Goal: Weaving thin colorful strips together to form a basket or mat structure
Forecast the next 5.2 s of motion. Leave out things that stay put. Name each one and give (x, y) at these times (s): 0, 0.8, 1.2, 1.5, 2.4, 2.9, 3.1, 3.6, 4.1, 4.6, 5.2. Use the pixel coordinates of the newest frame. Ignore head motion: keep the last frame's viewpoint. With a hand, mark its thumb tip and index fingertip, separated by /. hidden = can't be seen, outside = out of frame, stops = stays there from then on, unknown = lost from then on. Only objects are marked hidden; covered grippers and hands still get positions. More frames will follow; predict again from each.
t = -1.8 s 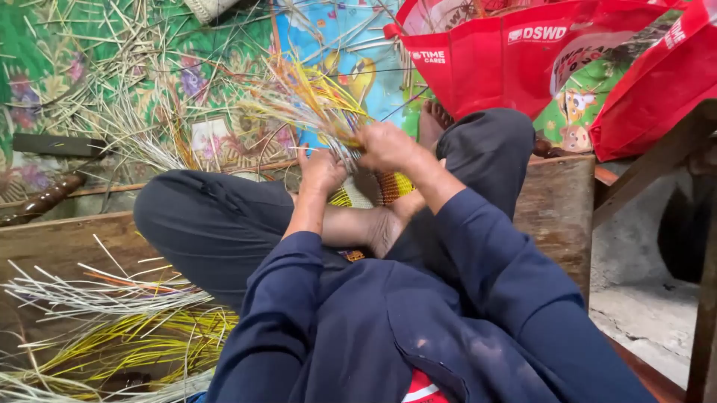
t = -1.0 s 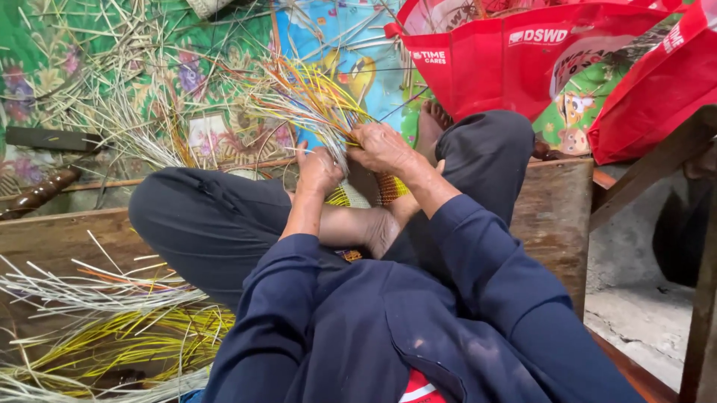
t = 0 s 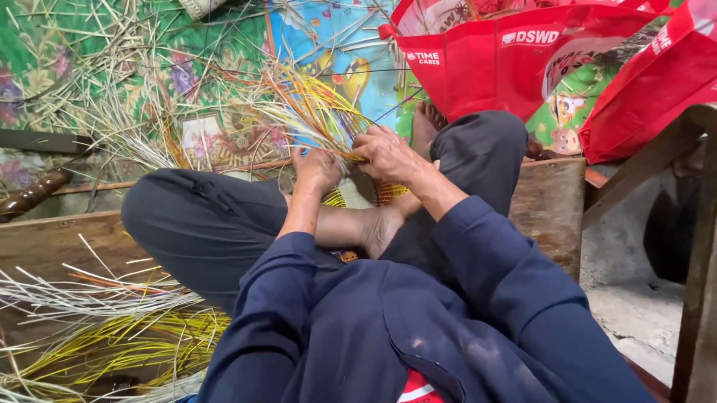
partly woven basket with loose colorful strips: (355, 174) (364, 174) (360, 173) (360, 173) (366, 174) (369, 175) (367, 173) (368, 174) (370, 173) stops
left hand: (342, 163)/(335, 170) (349, 166)/(345, 173) (346, 163)/(340, 165) (347, 160)/(343, 164) (353, 169)/(350, 175) (355, 169)/(349, 174) (351, 161)/(346, 169) (350, 163)/(349, 167) (356, 160)/(354, 164) stops
right hand: (357, 168)/(357, 163) (340, 142)/(344, 137) (362, 159)/(367, 155) (352, 158)/(364, 151) (361, 139)/(365, 147) (355, 153)/(370, 148) (358, 156)/(372, 149) (364, 153)/(371, 149) (371, 149)/(367, 143) (370, 145)/(373, 141) (377, 148)/(382, 142)

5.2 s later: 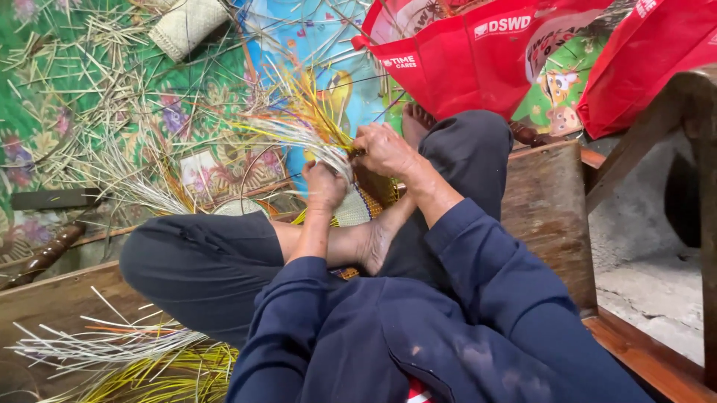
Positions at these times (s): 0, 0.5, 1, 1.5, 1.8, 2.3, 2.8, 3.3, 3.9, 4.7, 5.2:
left hand: (338, 169)/(338, 177) (342, 178)/(347, 174) (347, 178)/(347, 177) (346, 179)/(344, 180) (346, 164)/(348, 166) (345, 159)/(350, 167) (353, 162)/(349, 165) (355, 161)/(359, 161) (358, 157)/(357, 158) (347, 160)/(346, 168) (350, 154)/(348, 148)
right hand: (354, 160)/(358, 153) (348, 149)/(345, 146) (352, 140)/(351, 152) (358, 145)/(355, 150) (362, 156)/(359, 154) (365, 156)/(366, 156) (366, 153)/(367, 153) (368, 149)/(366, 145) (364, 149)/(369, 147) (369, 154)/(372, 158) (313, 159)/(324, 125)

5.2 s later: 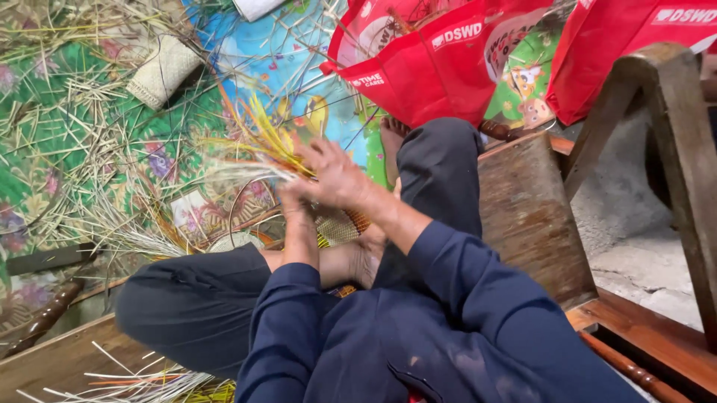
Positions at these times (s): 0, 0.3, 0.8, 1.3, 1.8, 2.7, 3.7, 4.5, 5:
left hand: (328, 174)/(325, 169) (302, 170)/(296, 157) (322, 163)/(309, 154) (336, 171)/(323, 152) (291, 141)/(263, 136) (189, 159)/(185, 161) (345, 164)/(340, 161) (362, 188)/(359, 180) (363, 202)/(370, 194)
right hand: (287, 187)/(295, 152) (298, 199)/(306, 152) (323, 213)/(331, 198) (306, 228)/(311, 230) (331, 226)/(309, 211) (496, 217)/(457, 234) (426, 159)/(418, 135) (340, 140)/(341, 130) (387, 112)/(386, 118)

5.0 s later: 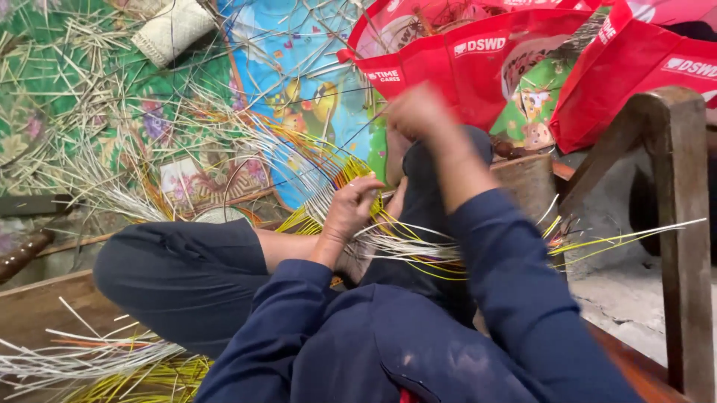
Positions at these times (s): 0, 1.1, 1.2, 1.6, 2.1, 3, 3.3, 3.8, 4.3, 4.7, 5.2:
left hand: (372, 194)/(380, 187) (345, 161)/(345, 159) (341, 156)/(340, 161) (353, 158)/(341, 155) (350, 159)/(347, 161) (347, 157)/(346, 158) (336, 155)/(334, 157) (351, 163)/(347, 161) (335, 156)/(334, 159) (334, 147)/(330, 155) (295, 196)/(294, 196)
right hand: (407, 109)/(404, 114) (347, 144)/(350, 152) (345, 156)/(358, 164) (395, 88)/(385, 90) (296, 168)/(294, 182) (296, 209)/(290, 209) (339, 154)/(352, 158) (438, 73)/(438, 48) (340, 153)/(350, 158) (425, 63)/(410, 60) (335, 144)/(337, 142)

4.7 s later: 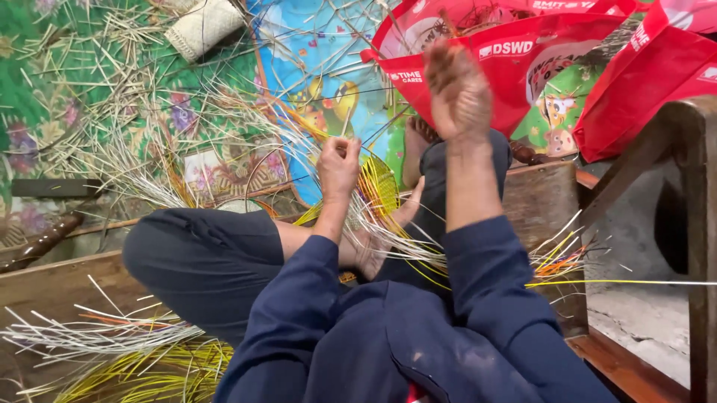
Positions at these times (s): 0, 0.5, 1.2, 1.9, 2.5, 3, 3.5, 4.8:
single long yellow strip: hidden (270, 318) (304, 319) hidden hidden hidden hidden hidden
left hand: (357, 140)/(352, 148) (315, 187)/(314, 186) (322, 202)/(322, 199) (150, 193)/(145, 185) (151, 256)/(153, 261) (332, 184)/(327, 174) (334, 190)/(337, 183) (331, 189)/(339, 185)
right hand: (455, 59)/(440, 55) (358, 137)/(360, 135) (371, 147)/(372, 146) (391, 144)/(395, 152) (398, 156)/(398, 156) (355, 209)/(347, 200) (362, 70)/(367, 66) (369, 173)/(372, 171)

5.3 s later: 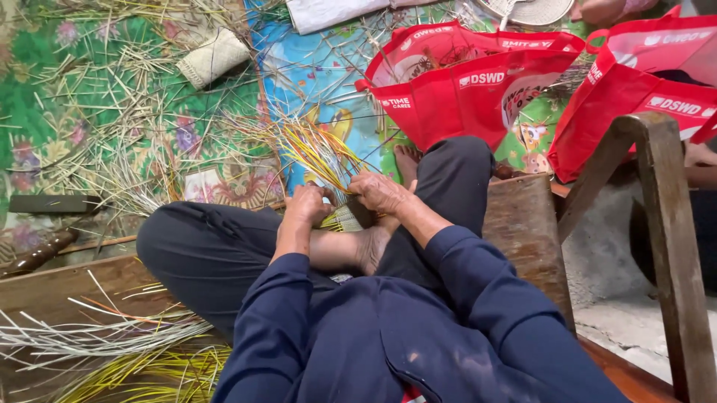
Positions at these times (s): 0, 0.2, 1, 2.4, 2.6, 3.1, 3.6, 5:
left hand: (327, 208)/(335, 205) (326, 209)/(331, 206) (332, 207)/(320, 201) (333, 206)/(331, 201) (333, 205)/(325, 204) (330, 207)/(318, 196) (337, 203)/(323, 200) (338, 205)/(324, 203)
right hand: (360, 197)/(359, 196) (356, 196)/(357, 196) (354, 198)/(352, 199) (343, 197)/(347, 197) (342, 204)/(346, 203) (344, 208)/(347, 209) (345, 199)/(347, 197) (350, 197)/(356, 197)

